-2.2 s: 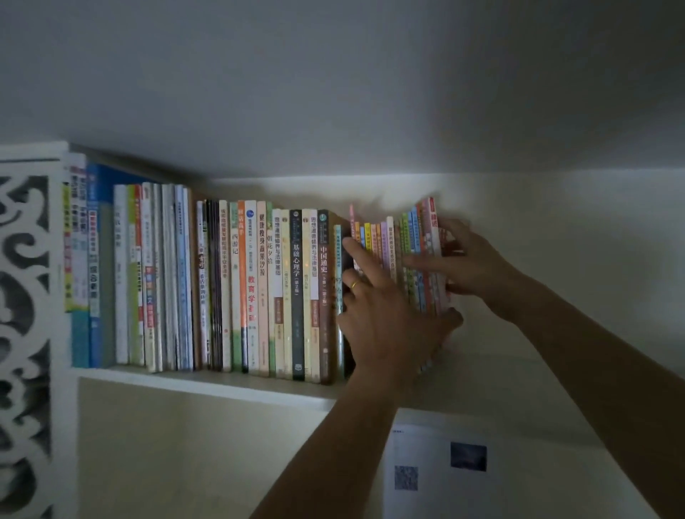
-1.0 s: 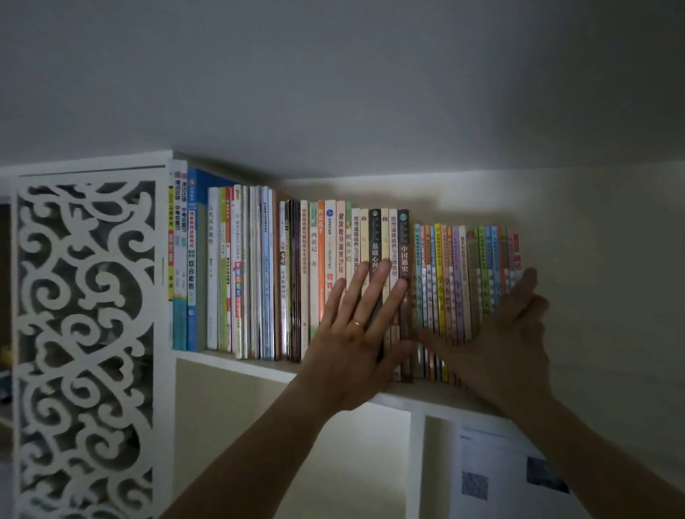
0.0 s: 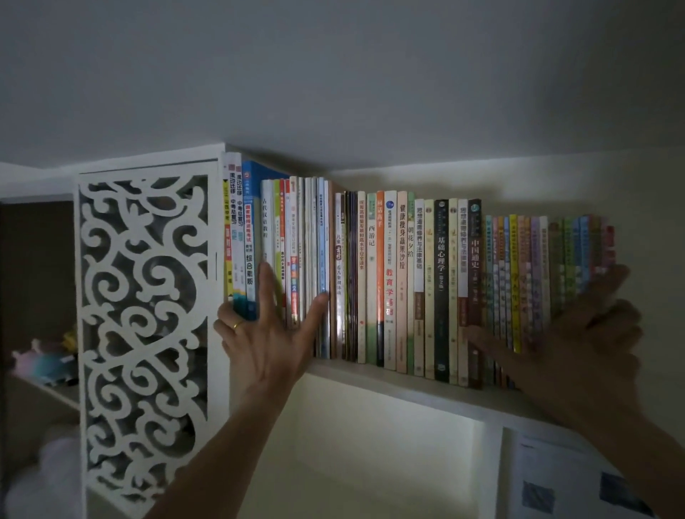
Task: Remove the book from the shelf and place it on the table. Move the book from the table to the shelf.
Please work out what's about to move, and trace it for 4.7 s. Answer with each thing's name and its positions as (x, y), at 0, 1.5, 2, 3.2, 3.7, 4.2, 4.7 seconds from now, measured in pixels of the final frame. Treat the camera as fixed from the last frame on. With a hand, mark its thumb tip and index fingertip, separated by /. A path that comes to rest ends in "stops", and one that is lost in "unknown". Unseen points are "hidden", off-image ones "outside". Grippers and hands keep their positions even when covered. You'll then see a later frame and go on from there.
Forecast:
left hand: (320, 300)/(259, 265) outside unknown
right hand: (473, 323)/(620, 275) outside unknown

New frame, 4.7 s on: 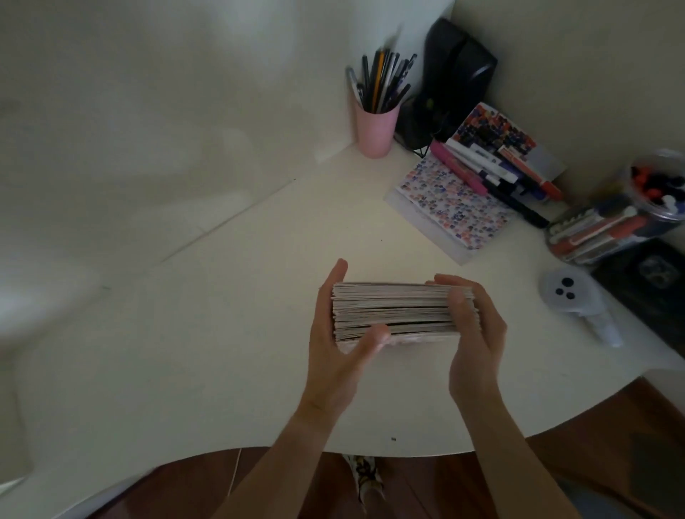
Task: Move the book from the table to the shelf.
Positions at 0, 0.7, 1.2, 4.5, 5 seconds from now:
stack of small illustrated booklets: (404, 314) (406, 323) (326, 343) hidden hidden
left hand: (388, 311)/(342, 267) (381, 351)/(356, 303) (325, 369)/(288, 291) unknown
right hand: (456, 290)/(434, 285) (454, 300)/(428, 307) (351, 308)/(368, 293) unknown

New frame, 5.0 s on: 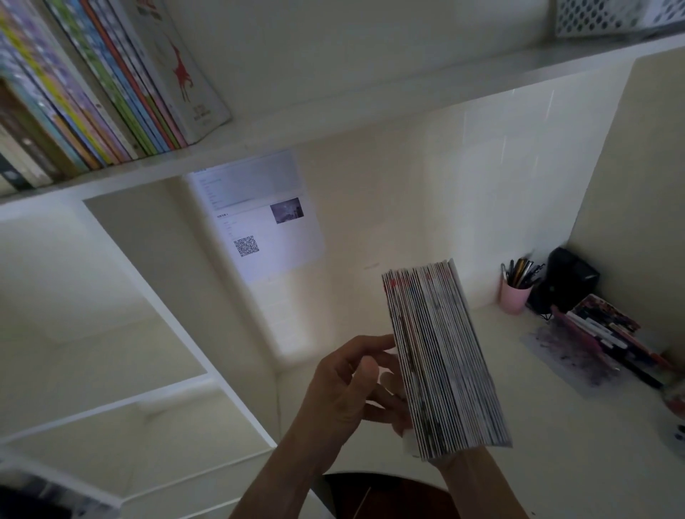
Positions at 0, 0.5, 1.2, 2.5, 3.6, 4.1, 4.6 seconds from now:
stack of small illustrated booklets: (400, 310) (359, 251) (241, 28) (194, 38) (158, 45) (165, 54) (131, 48)
left hand: (392, 353)/(399, 346) (350, 243)/(319, 220) (236, 26)/outside outside (145, 44)/(148, 89) (90, 85)/(97, 135) (105, 81)/outside

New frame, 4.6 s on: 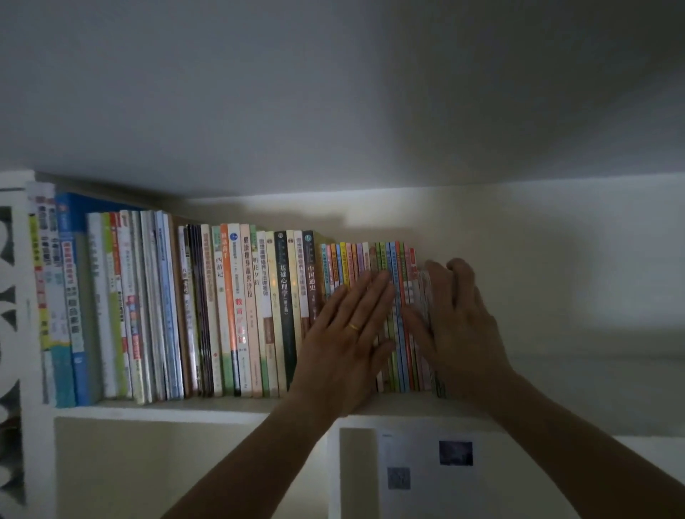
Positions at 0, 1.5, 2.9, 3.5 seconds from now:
left hand: (391, 336)/(383, 285) (177, 325)/(158, 270) (152, 340)/(130, 285) (312, 351)/(317, 305)
right hand: (405, 300)/(430, 264) (238, 330)/(249, 273) (174, 341)/(184, 279) (421, 359)/(441, 291)

